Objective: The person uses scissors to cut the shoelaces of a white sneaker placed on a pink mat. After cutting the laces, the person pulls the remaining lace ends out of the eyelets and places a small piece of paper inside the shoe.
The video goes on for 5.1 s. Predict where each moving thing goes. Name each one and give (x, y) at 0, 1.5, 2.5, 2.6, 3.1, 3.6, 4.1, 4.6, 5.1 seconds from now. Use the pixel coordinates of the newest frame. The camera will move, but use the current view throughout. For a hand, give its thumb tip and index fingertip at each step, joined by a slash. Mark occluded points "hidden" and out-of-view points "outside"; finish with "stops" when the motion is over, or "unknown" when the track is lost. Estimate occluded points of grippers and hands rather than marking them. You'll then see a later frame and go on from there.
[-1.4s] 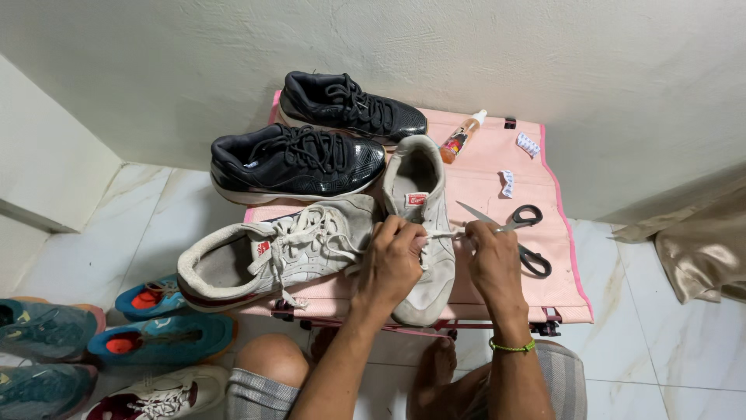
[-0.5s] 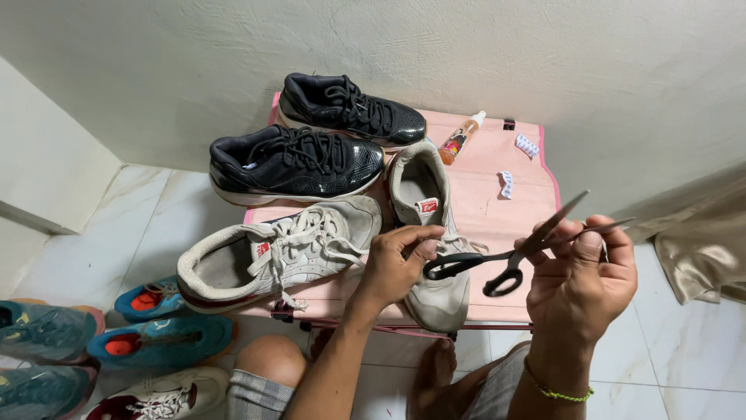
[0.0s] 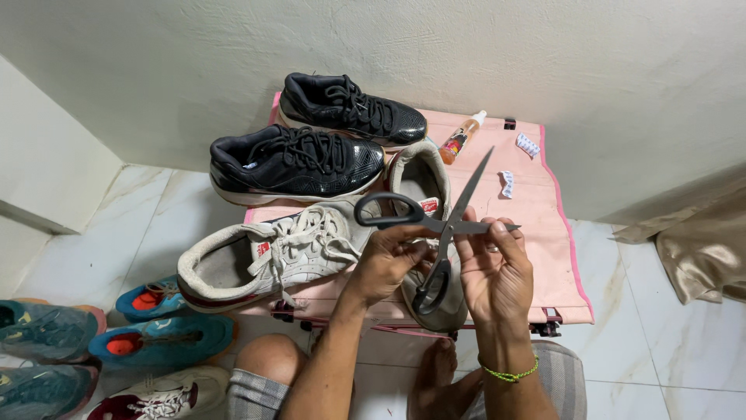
black-handled scissors: (446, 229) (356, 210) (368, 210) (367, 210) (356, 212) (353, 216) (355, 215) (355, 218) (381, 208)
left hand: (428, 247)/(436, 232) (405, 218)/(401, 216) (431, 232)/(404, 217) (431, 231)/(404, 218) (427, 228)/(395, 216) (430, 227)/(396, 218) (431, 227)/(397, 217) (430, 227)/(397, 220) (444, 225)/(415, 214)
right hand: (497, 225)/(502, 223) (437, 302)/(432, 301) (448, 238)/(445, 249) (447, 239)/(449, 240) (447, 234)/(446, 229) (439, 231)/(440, 228) (445, 231)/(443, 225) (472, 218)/(474, 207) (455, 228)/(451, 225)

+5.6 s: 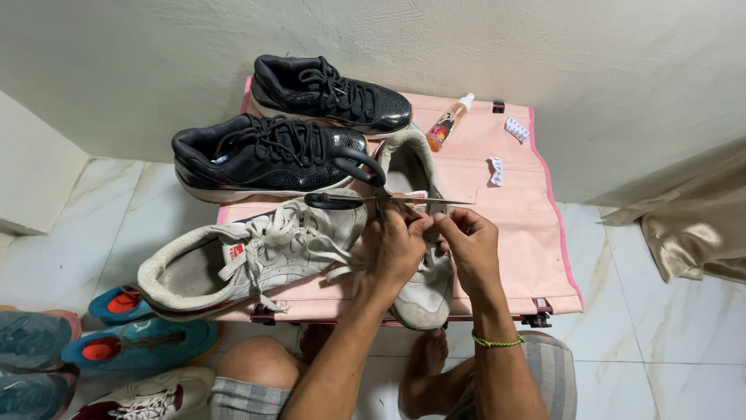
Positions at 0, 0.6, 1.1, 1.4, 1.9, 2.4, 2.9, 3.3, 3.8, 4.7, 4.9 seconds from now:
black-handled scissors: (378, 196) (379, 200) (379, 199) (372, 205) (382, 216) (373, 216) (367, 217) (378, 223) (374, 218) stops
left hand: (433, 216)/(406, 210) (438, 213)/(405, 210) (436, 215)/(411, 210) (434, 214)/(422, 214) (439, 217)/(432, 219) (432, 217)/(424, 215) stops

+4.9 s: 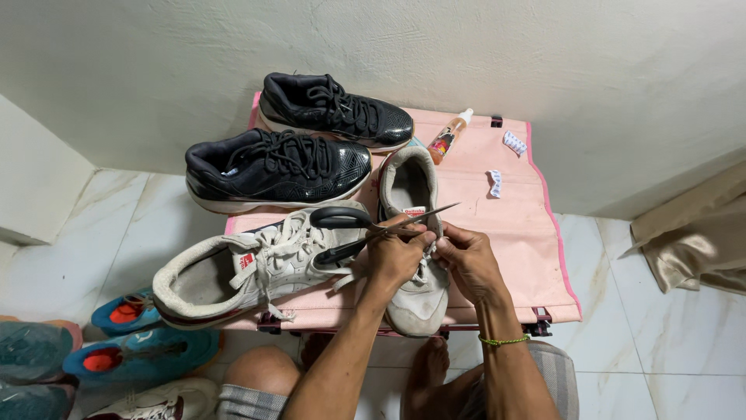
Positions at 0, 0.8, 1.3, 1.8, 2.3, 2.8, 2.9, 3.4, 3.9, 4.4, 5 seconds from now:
black-handled scissors: (375, 229) (375, 238) (376, 226) (384, 238) (384, 249) (381, 242) (383, 241) (376, 251) (370, 235) (365, 239) (362, 238)

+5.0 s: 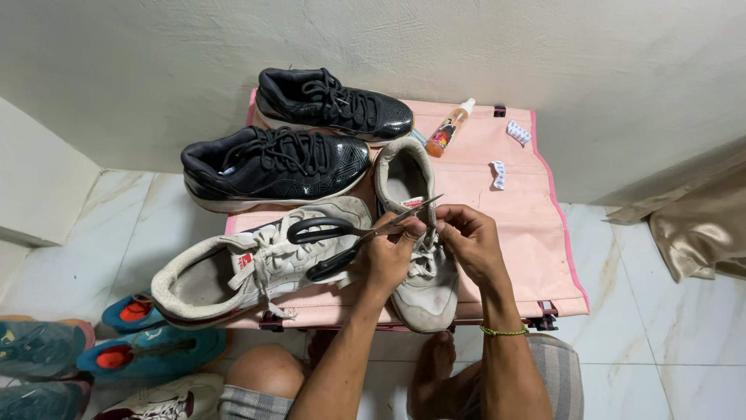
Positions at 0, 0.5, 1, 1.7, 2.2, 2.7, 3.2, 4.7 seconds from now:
black-handled scissors: (361, 236) (360, 241) (353, 212) (334, 210) stops
white shoelace: (428, 244) (424, 243) (420, 247) (434, 241) (424, 236) (445, 223) (426, 239) (450, 223)
left hand: (426, 215)/(418, 220) (419, 215)/(413, 221) (397, 192)/(397, 212) (439, 216)/(427, 217) (426, 216)/(425, 217) (423, 211)/(420, 217) stops
right hand: (433, 224)/(434, 212) (434, 227)/(433, 216) (442, 223)/(438, 212) (438, 224)/(434, 215) (428, 234)/(433, 215) (499, 214)/(491, 213) (436, 223)/(435, 222) (473, 211)/(481, 200)

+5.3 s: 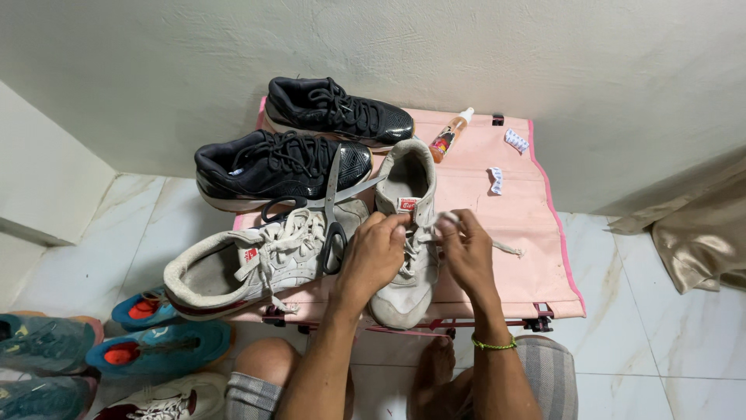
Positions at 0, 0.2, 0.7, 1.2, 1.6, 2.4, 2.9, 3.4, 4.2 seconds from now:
white shoelace: (441, 229) (440, 227) (425, 236) (425, 238) (423, 235) (430, 227) (420, 232) stops
left hand: (397, 232)/(410, 222) (403, 243)/(404, 229) (420, 241)/(401, 232) (409, 231)/(402, 235) (390, 234)/(403, 221) (396, 233)/(403, 226) (374, 217)/(378, 220) (377, 235)/(378, 237) (414, 244)/(416, 239)
right hand: (443, 218)/(441, 219) (483, 220)/(484, 217) (439, 225)/(436, 226) (427, 236)/(430, 221) (441, 235)/(439, 224) (464, 234)/(472, 219) (462, 239)/(466, 225) (459, 238)/(465, 225) (414, 250)/(424, 221)

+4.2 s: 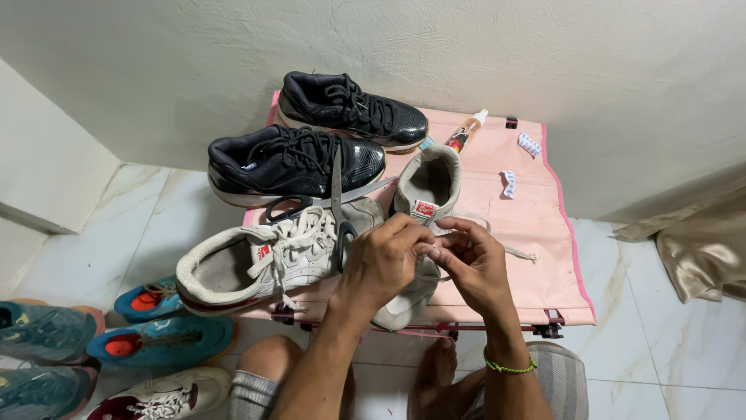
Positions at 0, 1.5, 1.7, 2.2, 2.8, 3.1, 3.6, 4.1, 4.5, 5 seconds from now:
white shoelace: (438, 238) (421, 243) (418, 242) (420, 242) (417, 235) (423, 235) (438, 229) (421, 235) (414, 235) (408, 237)
left hand: (432, 245)/(433, 239) (419, 238)/(424, 230) (417, 234)/(412, 239) (422, 231)/(410, 244) (416, 230)/(411, 231) (414, 234)/(406, 241) (429, 240)/(405, 224) (398, 230)/(404, 216) (407, 225)/(401, 226) (395, 233)/(388, 215)
right hand: (430, 251)/(441, 221) (423, 240)/(420, 243) (419, 243)/(416, 246) (423, 243)/(422, 244) (419, 233)/(418, 234) (437, 233)/(435, 237) (449, 233)/(442, 235) (436, 232)/(435, 230) (425, 236)/(425, 232) (416, 233)/(413, 232)

